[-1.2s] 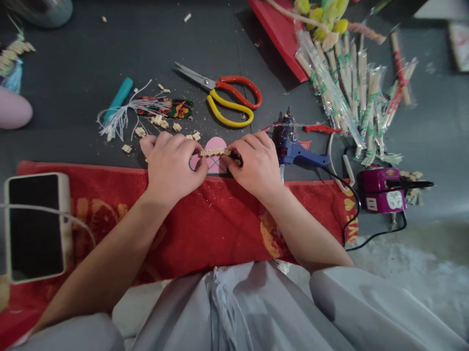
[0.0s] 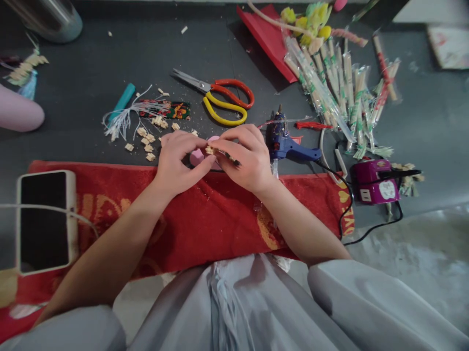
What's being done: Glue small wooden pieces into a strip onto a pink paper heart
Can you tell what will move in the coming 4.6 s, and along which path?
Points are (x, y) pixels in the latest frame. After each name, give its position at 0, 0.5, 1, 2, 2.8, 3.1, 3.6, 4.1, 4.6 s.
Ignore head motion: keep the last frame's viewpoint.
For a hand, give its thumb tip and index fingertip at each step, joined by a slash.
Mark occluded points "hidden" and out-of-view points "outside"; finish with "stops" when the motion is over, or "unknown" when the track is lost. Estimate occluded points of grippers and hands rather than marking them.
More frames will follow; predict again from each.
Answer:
strip of small wooden pieces: (215, 151) (214, 143) (218, 145) (210, 143) stops
left hand: (212, 155)/(210, 152) (204, 148)/(207, 146) (207, 149)/(208, 145) (201, 156)/(200, 154) (200, 151)/(200, 153) (200, 150)/(200, 152) (200, 151)/(200, 153) (201, 149)/(201, 151) (199, 148)/(202, 149)
right hand: (216, 150)/(201, 146) (215, 146)/(210, 135) (222, 144)/(214, 140) (229, 144)/(215, 138) (224, 166)/(220, 167) (222, 164)/(225, 173) (217, 169)/(219, 175) stops

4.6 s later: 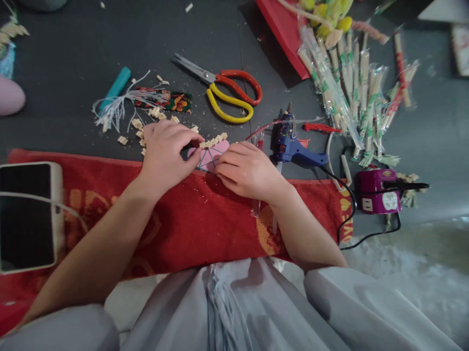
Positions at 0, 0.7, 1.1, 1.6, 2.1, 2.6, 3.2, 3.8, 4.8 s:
right hand: (217, 168)/(217, 174) (218, 169)/(217, 174) (219, 168)/(218, 174) (223, 154)/(221, 161) (224, 151)/(220, 158) (223, 151)/(219, 157) (224, 146)/(220, 140) (225, 149)/(217, 144) (219, 158)/(215, 163)

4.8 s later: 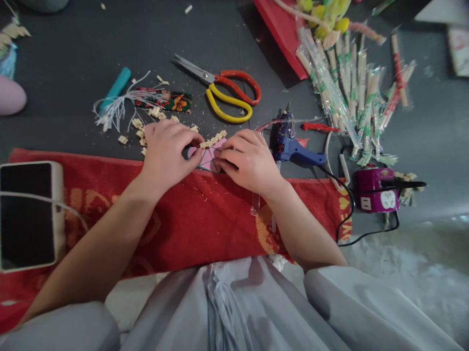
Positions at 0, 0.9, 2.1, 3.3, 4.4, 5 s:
strip of small wooden pieces: (213, 139) (214, 142) (213, 143) (216, 143) (217, 155) (216, 158)
left hand: (199, 147)/(201, 146) (200, 147)/(204, 150) (199, 149)/(205, 149) (201, 150)/(205, 148) (225, 158)/(209, 159) (228, 167)/(213, 164)
right hand: (218, 157)/(214, 162) (226, 150)/(216, 146) (231, 146)/(217, 138) (235, 142)/(223, 132) (222, 155)/(208, 148) (221, 161)/(211, 154)

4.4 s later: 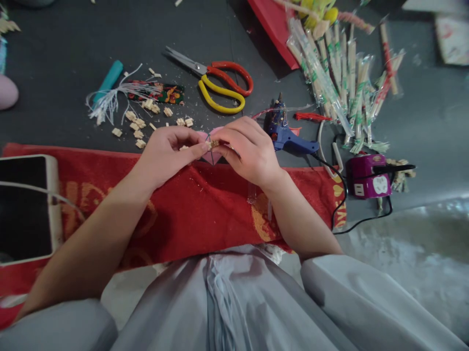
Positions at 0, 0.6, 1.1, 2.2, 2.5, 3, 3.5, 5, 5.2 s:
strip of small wooden pieces: (210, 144) (210, 147) (210, 142) (198, 138) stops
left hand: (218, 146)/(203, 149) (221, 154)/(207, 152) (222, 148)/(201, 147) (211, 142)/(207, 139) (207, 146)/(210, 138) (204, 145)/(212, 132) (207, 147)/(210, 132) (208, 147)/(212, 136) (207, 143)/(210, 134)

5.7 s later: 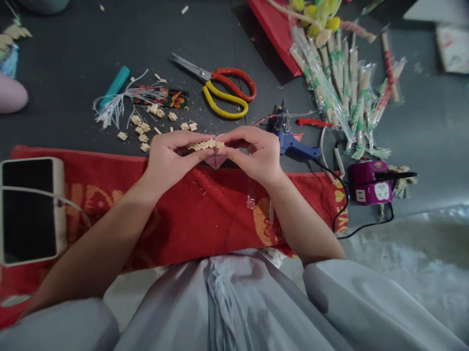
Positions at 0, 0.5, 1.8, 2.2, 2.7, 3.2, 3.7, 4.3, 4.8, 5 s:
left hand: (219, 149)/(216, 140) (221, 147)/(216, 139) (218, 151)/(220, 141) (219, 153)/(215, 140) (217, 149)/(218, 139) (218, 154)/(220, 140) (220, 158)/(221, 147) (211, 144)/(210, 130) (213, 144)/(211, 134) (212, 144)/(213, 134)
right hand: (214, 151)/(211, 145) (213, 147)/(214, 144) (212, 147)/(210, 145) (216, 148)/(213, 148) (216, 145)/(217, 147) (222, 148)/(219, 152) (219, 149)/(221, 155) (222, 154)/(226, 161) (226, 167)/(236, 178) (258, 152)/(252, 150)

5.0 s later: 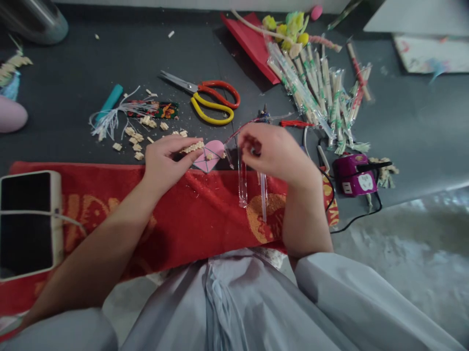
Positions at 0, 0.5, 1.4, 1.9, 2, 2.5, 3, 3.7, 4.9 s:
strip of small wooden pieces: (192, 147) (194, 147) (194, 147) (212, 151) (219, 145) (232, 119) (214, 121) (175, 134) (178, 139)
blue hot glue gun: (265, 123) (266, 139) (281, 109) (250, 124) (250, 123) (305, 90) (283, 96) (241, 129) (235, 132)
clear plastic wrapper with red print: (261, 118) (261, 118) (262, 87) (247, 96) (249, 95) (252, 72) (250, 97) stops
left hand: (203, 149)/(203, 140) (204, 150)/(204, 142) (201, 148)/(203, 143) (219, 152)/(222, 149) (225, 149)/(228, 149) (237, 124)/(237, 123) (220, 127)/(222, 119) (183, 136)/(180, 128) (186, 140)/(188, 131)
right hand: (246, 154)/(240, 152) (283, 153)/(275, 136) (280, 128)/(280, 107) (260, 140)/(252, 118) (260, 140)/(252, 118) (293, 117)/(301, 96) (267, 118)/(272, 123) (228, 147)/(232, 157) (228, 148)/(237, 160)

